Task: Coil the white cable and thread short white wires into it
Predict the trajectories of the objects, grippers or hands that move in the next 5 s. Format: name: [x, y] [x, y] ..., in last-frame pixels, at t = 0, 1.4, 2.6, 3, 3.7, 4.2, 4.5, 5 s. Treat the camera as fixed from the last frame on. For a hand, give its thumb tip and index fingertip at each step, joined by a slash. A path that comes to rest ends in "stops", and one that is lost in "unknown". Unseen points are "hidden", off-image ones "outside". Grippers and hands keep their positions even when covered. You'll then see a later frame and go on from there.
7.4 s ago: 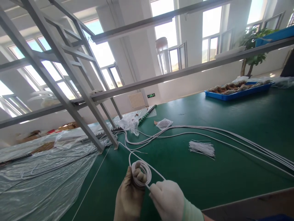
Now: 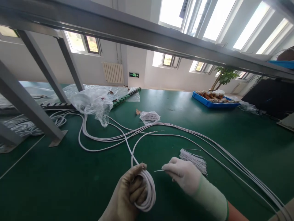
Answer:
coiled white cable: [144, 190] [146, 193] [146, 187] [147, 184] [146, 190] [145, 188] [141, 186] [144, 185]
short white tie wire: [161, 171] [146, 169] [149, 169] [153, 172] [154, 175] [154, 175] stops
left hand: [143, 174]/[138, 167] [150, 192]/[142, 170] [148, 167]/[146, 169] [156, 170]/[147, 164] [152, 171]/[152, 170] [151, 163]/[151, 170] [142, 168]/[143, 165] [151, 164]/[150, 169]
right hand: [168, 171]/[161, 172] [149, 181]/[144, 173] [154, 166]/[159, 178] [152, 159]/[156, 170] [153, 176]/[153, 174] [153, 178]/[161, 182] [156, 163]/[156, 171] [151, 176]/[158, 184]

